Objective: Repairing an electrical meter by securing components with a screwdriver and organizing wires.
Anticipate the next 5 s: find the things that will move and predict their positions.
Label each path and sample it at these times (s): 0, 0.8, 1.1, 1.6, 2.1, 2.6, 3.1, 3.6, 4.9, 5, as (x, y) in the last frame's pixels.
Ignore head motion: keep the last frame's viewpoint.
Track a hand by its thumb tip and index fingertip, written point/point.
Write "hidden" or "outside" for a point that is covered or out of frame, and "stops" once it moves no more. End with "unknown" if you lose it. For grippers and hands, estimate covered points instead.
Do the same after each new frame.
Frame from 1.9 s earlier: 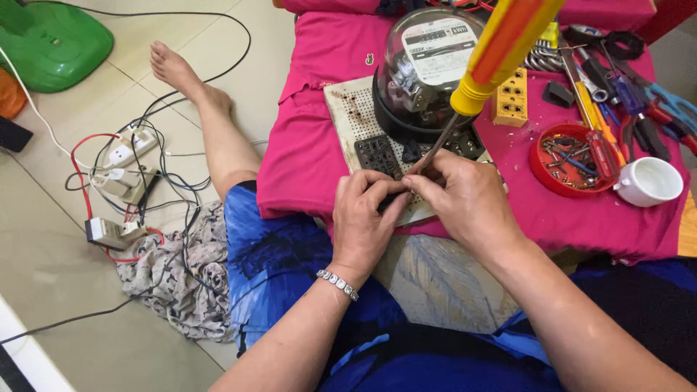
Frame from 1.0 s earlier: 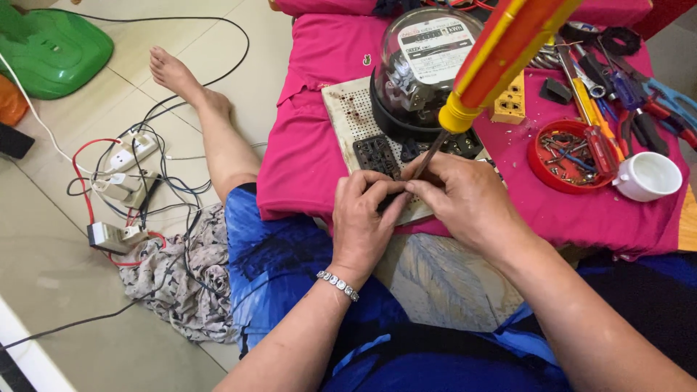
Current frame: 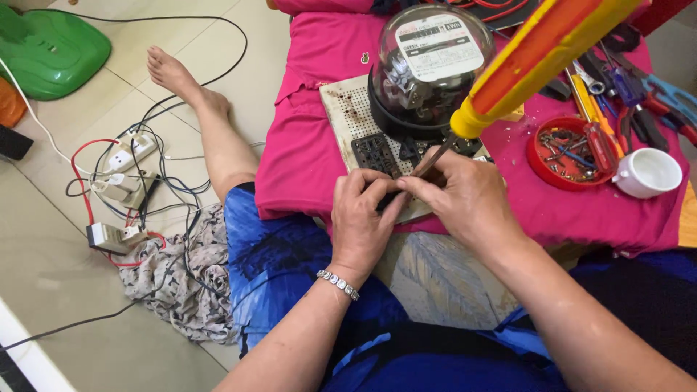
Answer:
yellow and red screwdriver: (486, 102) (572, 77) (604, 84) outside (681, 87) (671, 92) (664, 93) (665, 95) (660, 92) (659, 91)
left hand: (406, 194)/(401, 190) (412, 198)/(405, 187) (410, 197)/(401, 189) (459, 190)/(461, 176) (556, 147)/(560, 141) (538, 149)/(548, 153) (542, 152)/(561, 156) (540, 151)/(555, 168) (595, 140)/(599, 124) (597, 137)/(603, 119)
right hand: (407, 186)/(416, 183) (424, 155)/(430, 161) (446, 151)/(452, 157) (547, 142)/(544, 148) (606, 175)/(607, 198) (604, 168)/(600, 198) (598, 168)/(598, 199) stops

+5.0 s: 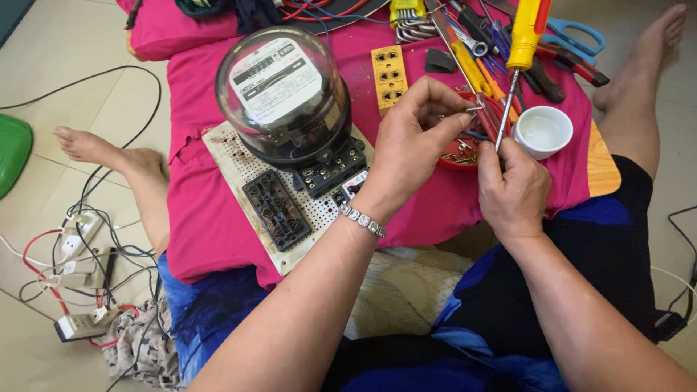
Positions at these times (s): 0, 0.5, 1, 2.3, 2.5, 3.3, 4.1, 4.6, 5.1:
small silver screw: (475, 109) (442, 107) (421, 114) (427, 119) hidden hidden hidden hidden hidden
left hand: (466, 122)/(464, 104) (430, 112)/(440, 89) (411, 120)/(423, 90) (412, 126)/(415, 106) (413, 130)/(417, 111) (358, 167)/(369, 146) (283, 227)/(281, 219) (292, 230)/(288, 224) (447, 188)/(451, 183)
right hand: (486, 143)/(497, 172) (492, 141)/(497, 157) (491, 138)/(498, 160) (490, 138)/(497, 160) (491, 137)/(499, 159) (494, 139)/(500, 156) (497, 138)/(508, 162) (496, 137)/(506, 161) (489, 142)/(500, 159)

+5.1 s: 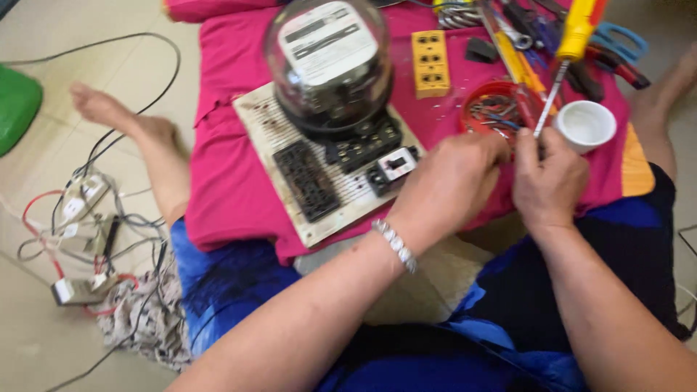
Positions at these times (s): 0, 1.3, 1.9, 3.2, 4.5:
yellow and red screwdriver: (572, 46) (573, 49) (574, 49) (563, 41) outside
left hand: (491, 168)/(494, 165) (470, 125)/(471, 125) (466, 114)/(467, 107) (473, 89)/(497, 77) (322, 143)/(344, 129)
right hand: (526, 134)/(533, 152) (524, 133)/(531, 162) (524, 136)/(533, 159) (519, 130)/(526, 153) (429, 127)/(421, 106)

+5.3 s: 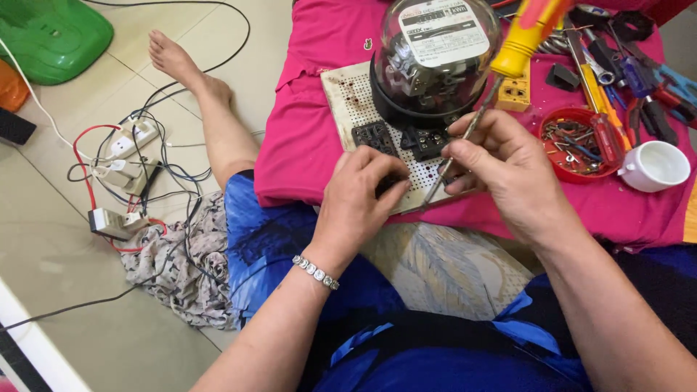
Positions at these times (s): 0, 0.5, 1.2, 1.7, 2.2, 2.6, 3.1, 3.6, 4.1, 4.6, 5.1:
yellow and red screwdriver: (514, 57) (517, 59) (500, 78) (498, 82) (503, 81) (505, 80) (504, 80) (516, 81) (522, 78) (520, 76) (513, 82)
left hand: (403, 186)/(403, 177) (399, 186)/(399, 176) (401, 187)/(405, 180) (399, 189)/(403, 180) (401, 185)/(402, 178) (402, 186)/(402, 177) (403, 183)/(404, 174) (404, 186)/(405, 177) (403, 192)/(405, 174) (401, 191)/(402, 162) (403, 191)/(401, 162)
right hand: (458, 144)/(451, 128) (457, 145)/(458, 132) (441, 151)/(440, 140) (438, 157)/(437, 148) (438, 154)/(438, 142) (438, 151)/(438, 139) (438, 154)/(438, 141) (449, 151)/(449, 138) (446, 146)/(447, 131) (443, 146)/(444, 133) (437, 150)/(438, 137)

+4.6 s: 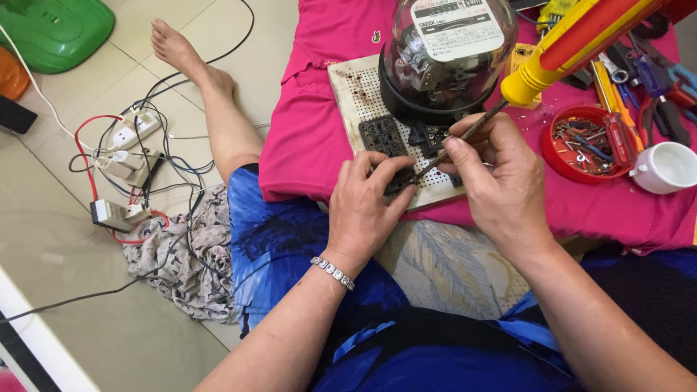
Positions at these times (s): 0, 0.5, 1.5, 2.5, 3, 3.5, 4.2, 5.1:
yellow and red screwdriver: (534, 76) (526, 83) (481, 64) (486, 61) (457, 61) (464, 56) (482, 69) (480, 48)
right hand: (452, 147)/(453, 133) (446, 151)/(447, 138) (426, 140)/(434, 136) (428, 139)/(432, 135) (416, 141)/(429, 127) (424, 149)/(422, 143) (420, 159)/(431, 153) (418, 156)/(427, 149)

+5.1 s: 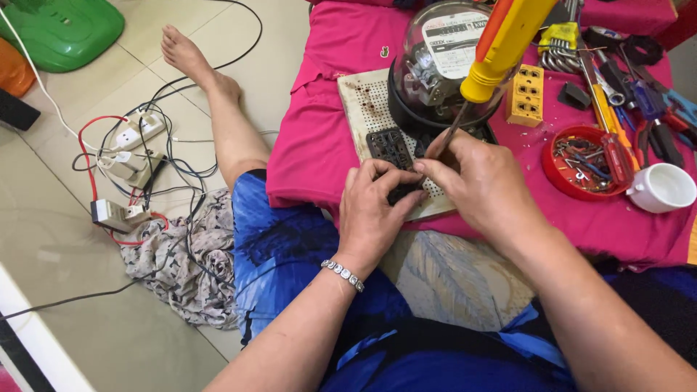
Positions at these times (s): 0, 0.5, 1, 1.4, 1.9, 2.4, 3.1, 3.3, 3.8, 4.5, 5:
yellow and red screwdriver: (489, 69) (508, 68) (503, 73) (478, 110) (498, 90) (541, 87) (568, 91) (547, 102) (553, 113) (561, 118) (531, 168)
left hand: (418, 196)/(416, 180) (418, 198)/(416, 182) (420, 199)/(416, 183) (419, 199)/(412, 183) (422, 199)/(419, 184) (422, 197)/(420, 182) (423, 194)/(419, 188) (422, 196)/(418, 188) (356, 151)/(342, 136) (437, 197)/(440, 183) (402, 179)/(404, 171)
right hand: (425, 168)/(434, 162) (429, 167)/(442, 165) (434, 172)/(432, 168) (427, 183)/(426, 177) (422, 174)/(432, 171) (431, 170)/(436, 169) (536, 174)/(527, 170) (527, 167)/(517, 174) (546, 166)/(524, 181) (460, 182)/(447, 167) (559, 163)/(510, 129)

